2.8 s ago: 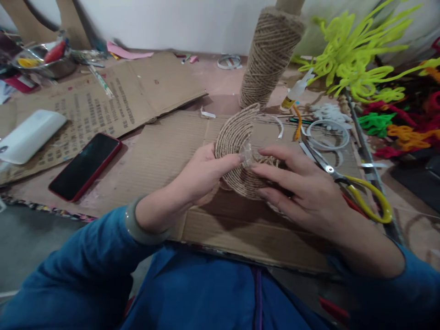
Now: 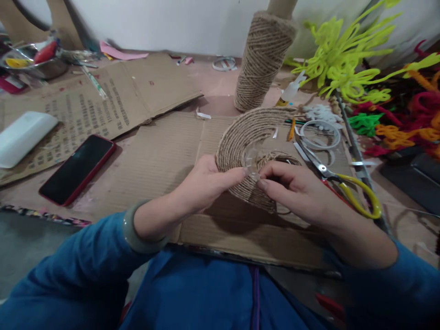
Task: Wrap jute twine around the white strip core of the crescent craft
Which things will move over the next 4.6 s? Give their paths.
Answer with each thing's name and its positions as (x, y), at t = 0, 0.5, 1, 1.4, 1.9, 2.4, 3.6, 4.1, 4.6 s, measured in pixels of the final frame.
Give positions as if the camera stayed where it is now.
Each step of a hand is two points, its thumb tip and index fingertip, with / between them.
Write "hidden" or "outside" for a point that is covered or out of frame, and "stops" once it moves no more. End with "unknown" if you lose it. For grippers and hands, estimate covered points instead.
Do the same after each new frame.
crescent-shaped jute twine craft: (234, 138) (233, 134) (227, 127) (231, 128) (230, 142) (228, 143) (226, 127) (231, 126) (226, 120)
left hand: (259, 172)/(255, 175) (258, 171)/(258, 169) (254, 164)/(252, 160) (256, 167)/(252, 164) (249, 159)/(243, 159) (248, 157)/(243, 159) (254, 164)/(255, 157) (252, 168)/(258, 165) (251, 163)/(252, 156)
right hand: (257, 182)/(262, 192) (261, 169)/(260, 189) (256, 182)/(247, 182) (257, 171)/(253, 176) (251, 183)/(253, 193) (251, 188)/(255, 196) (262, 176)/(249, 175) (264, 176)/(257, 184) (266, 169)/(254, 169)

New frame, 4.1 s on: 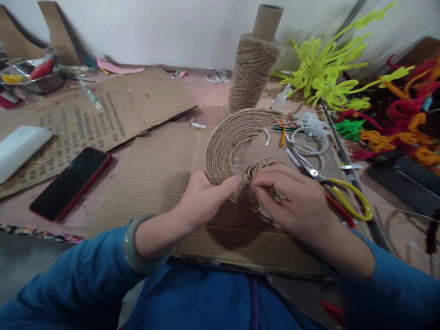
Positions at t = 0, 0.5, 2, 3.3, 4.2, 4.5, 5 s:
crescent-shaped jute twine craft: (223, 137) (219, 131) (233, 155) (249, 148) (251, 178) (258, 167) (259, 145)
left hand: (246, 176)/(251, 173) (244, 171)/(245, 165) (244, 172)/(239, 174) (227, 147)/(230, 162) (245, 170)/(239, 187) (246, 173)/(237, 185) (240, 161)/(234, 175)
right hand: (257, 183)/(251, 192) (259, 176)/(248, 177) (246, 190)/(248, 204) (274, 159)/(270, 156) (264, 168)/(276, 189) (283, 153)/(282, 176) (283, 152)/(284, 161)

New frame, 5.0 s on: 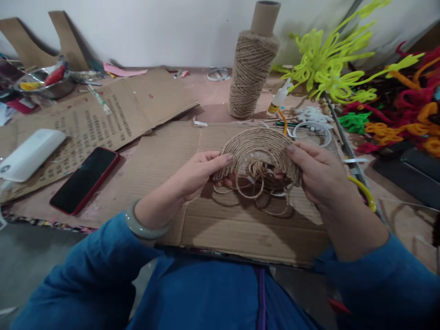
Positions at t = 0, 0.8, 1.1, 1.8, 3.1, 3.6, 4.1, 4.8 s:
crescent-shaped jute twine craft: (258, 140) (261, 140) (259, 141) (252, 137) (251, 130) (269, 146) (268, 147) (271, 141)
left hand: (239, 156)/(234, 170) (242, 170)/(235, 182) (238, 171)/(234, 183) (238, 164)/(232, 175) (235, 157)/(229, 165) (245, 166)/(239, 183) (243, 175)/(237, 183) (240, 174)/(237, 184)
right hand: (281, 147)/(283, 155) (280, 148)/(281, 152) (280, 147)/(281, 156) (266, 160)/(275, 158) (297, 139)/(274, 161) (288, 144)/(287, 151) (286, 146)/(286, 151) (293, 143)/(295, 145)

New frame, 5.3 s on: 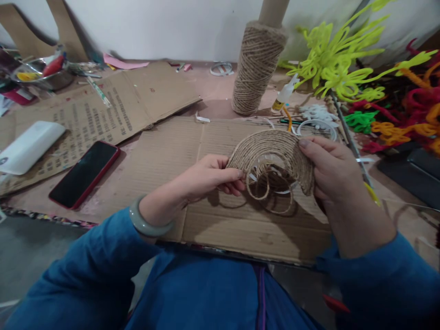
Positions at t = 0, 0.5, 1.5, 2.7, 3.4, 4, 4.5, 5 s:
crescent-shaped jute twine craft: (273, 142) (271, 141) (267, 144) (271, 146) (261, 127) (258, 134) (253, 120) (250, 117)
left hand: (245, 175)/(243, 181) (244, 174)/(243, 178) (241, 175)/(240, 182) (244, 161)/(240, 176) (248, 163)/(243, 177) (248, 163)/(242, 178) (247, 159)/(243, 174) (239, 152)/(241, 162)
right hand: (292, 144)/(292, 148) (293, 143)/(294, 146) (287, 147)/(290, 153) (288, 145)/(289, 148) (264, 176)/(249, 169) (255, 182)/(246, 170) (249, 184)/(243, 167) (245, 187)/(238, 164)

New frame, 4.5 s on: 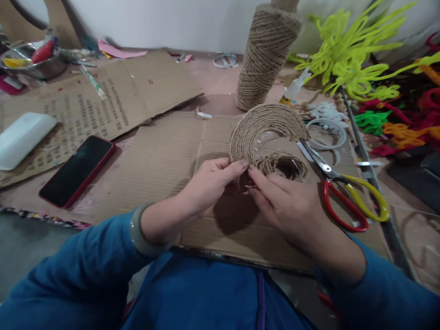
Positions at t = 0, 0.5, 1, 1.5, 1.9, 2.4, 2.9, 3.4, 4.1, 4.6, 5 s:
crescent-shaped jute twine craft: (261, 118) (257, 115) (256, 112) (255, 110) (262, 99) (273, 108) (265, 108) (268, 106) (270, 111) (270, 118) (267, 121)
left hand: (252, 162)/(247, 177) (244, 152)/(246, 164) (239, 152)/(244, 163) (241, 151)/(248, 165) (248, 151)/(255, 159) (256, 161)/(262, 171) (255, 175)/(249, 178) (256, 175)/(251, 176) (256, 178)/(251, 182) (262, 186)/(255, 182) (263, 179)/(259, 173)
right hand: (253, 188)/(247, 169) (248, 190)/(242, 165) (244, 189)/(239, 170) (241, 193)/(234, 177) (255, 179)/(249, 170) (252, 183)/(255, 196) (257, 181)/(256, 195) (256, 181)/(257, 190) (257, 179)/(259, 193) (259, 176)/(262, 187) (258, 179)/(261, 189)

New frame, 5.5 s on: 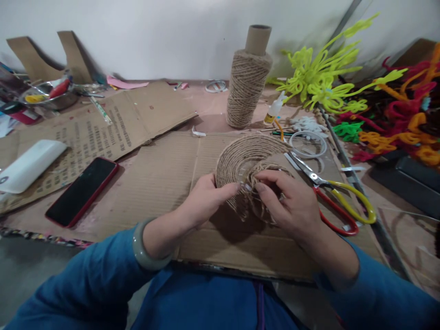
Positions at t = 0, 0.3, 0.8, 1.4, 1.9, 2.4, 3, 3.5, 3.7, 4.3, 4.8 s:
crescent-shaped jute twine craft: (240, 152) (245, 159) (246, 166) (244, 163) (248, 165) (248, 167) (238, 176) (224, 161) (231, 154) (227, 146) (233, 151)
left hand: (246, 186)/(245, 183) (249, 198)/(246, 192) (252, 202)/(246, 199) (241, 175)/(248, 187) (253, 194)/(250, 196) (253, 197)/(246, 195) (248, 196)/(244, 191) (237, 170)/(233, 171) (245, 180)/(242, 177) (242, 181)/(239, 178) (241, 180)/(237, 178)
right hand: (258, 185)/(248, 180) (260, 186)/(244, 171) (258, 196)/(240, 186) (255, 208)/(236, 204) (248, 183)/(253, 197) (242, 191)/(254, 205) (239, 198)/(249, 213) (241, 201)/(243, 208) (246, 194)/(245, 199) (247, 193)/(243, 195) (250, 194)/(240, 194)

